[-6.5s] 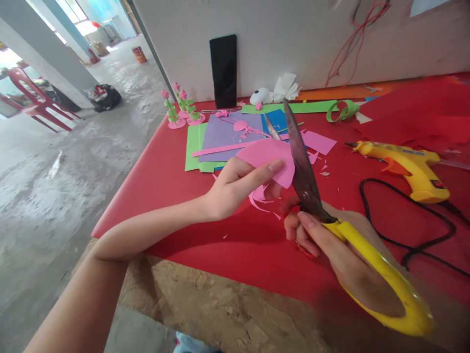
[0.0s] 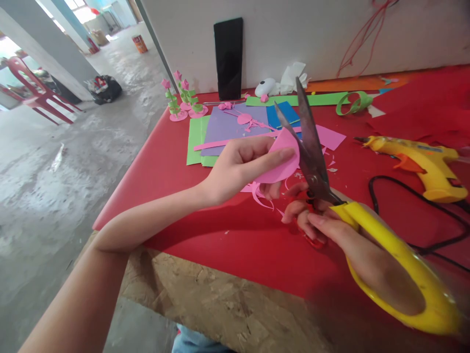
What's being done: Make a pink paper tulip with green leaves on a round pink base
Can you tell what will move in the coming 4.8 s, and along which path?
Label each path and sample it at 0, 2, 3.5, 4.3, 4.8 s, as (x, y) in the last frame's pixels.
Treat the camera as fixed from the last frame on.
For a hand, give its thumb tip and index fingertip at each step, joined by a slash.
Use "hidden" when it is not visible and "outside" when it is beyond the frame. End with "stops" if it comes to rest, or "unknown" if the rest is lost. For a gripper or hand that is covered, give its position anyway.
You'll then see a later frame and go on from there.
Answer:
rounded pink paper piece: (281, 160) (279, 159) (276, 156) (302, 164) (316, 174)
scissors with yellow and red handles: hidden (329, 208) (331, 202) (386, 162) (372, 178)
left hand: (303, 146)/(279, 175) (305, 146)/(283, 169) (291, 144)/(276, 167) (276, 179)/(338, 167) (330, 187)/(318, 167)

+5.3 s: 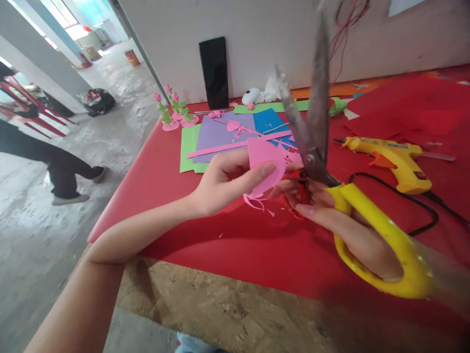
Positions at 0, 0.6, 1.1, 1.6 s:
rounded pink paper piece: (264, 163) (251, 158) (254, 164) (256, 165)
scissors with yellow and red handles: (330, 189) (313, 207) stops
left hand: (283, 161)/(271, 185) (272, 153)/(255, 181) (272, 159)/(257, 186) (271, 160)/(257, 187)
right hand: (288, 191)/(270, 174) (279, 202)/(277, 213) stops

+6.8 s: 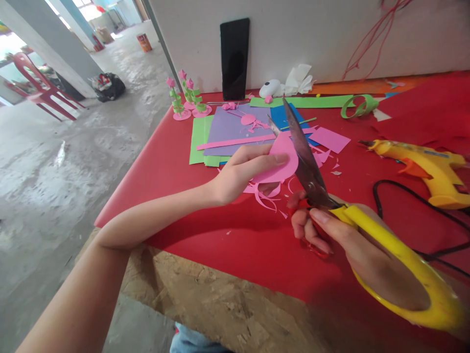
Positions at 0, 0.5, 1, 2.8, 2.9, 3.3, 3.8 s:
rounded pink paper piece: (280, 161) (280, 158) (274, 158) (280, 144) (278, 139) (273, 141) (276, 151)
scissors with yellow and red handles: hidden hidden (335, 207) (359, 195) (346, 205) (343, 215) (342, 215)
left hand: (307, 151)/(273, 180) (306, 151)/(269, 178) (290, 153)/(263, 175) (319, 152)/(288, 187) (321, 149)/(288, 182) (315, 142)/(289, 181) (321, 156)/(288, 184)

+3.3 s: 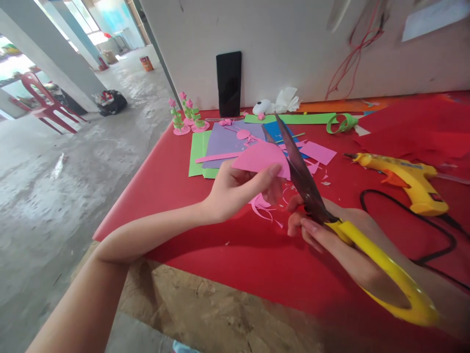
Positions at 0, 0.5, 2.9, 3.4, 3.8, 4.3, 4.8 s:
rounded pink paper piece: (264, 160) (266, 167) (269, 170) (275, 174) (274, 180) (279, 188) (287, 202)
scissors with yellow and red handles: (330, 224) (328, 224) hidden (328, 201) (306, 192) (329, 207) (329, 207)
left hand: (296, 162)/(280, 194) (302, 173)/(279, 196) (299, 173)/(267, 204) (306, 180)/(267, 206) (300, 192)/(304, 176) (299, 208)/(305, 175) (300, 224)/(297, 202)

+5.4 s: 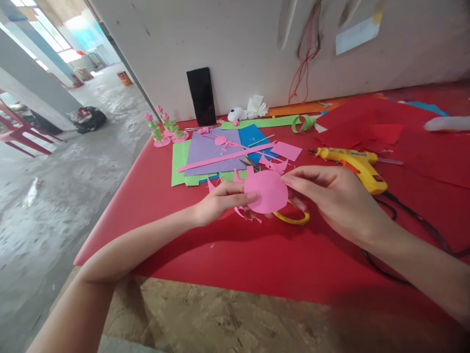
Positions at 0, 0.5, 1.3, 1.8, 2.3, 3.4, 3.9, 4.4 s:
rounded pink paper piece: (265, 191) (267, 201) (265, 196) (267, 198) (251, 183) (233, 184) (224, 179) (223, 181)
scissors with yellow and red handles: (283, 202) (283, 202) (283, 202) (283, 202) (275, 188) (282, 191) (297, 187) (293, 219)
left hand: (264, 195)/(261, 212) (274, 207)/(257, 219) (270, 221)/(241, 218) (267, 212)/(259, 213) (261, 186)/(251, 194) (240, 181)/(239, 187) (235, 178)/(233, 188) (233, 177)/(229, 176)
right hand: (279, 177)/(286, 197) (272, 179)/(281, 199) (271, 197)/(284, 196) (270, 185)/(280, 192) (275, 193)/(271, 179) (279, 200)/(283, 187) (273, 203)/(266, 184) (263, 215)/(266, 218)

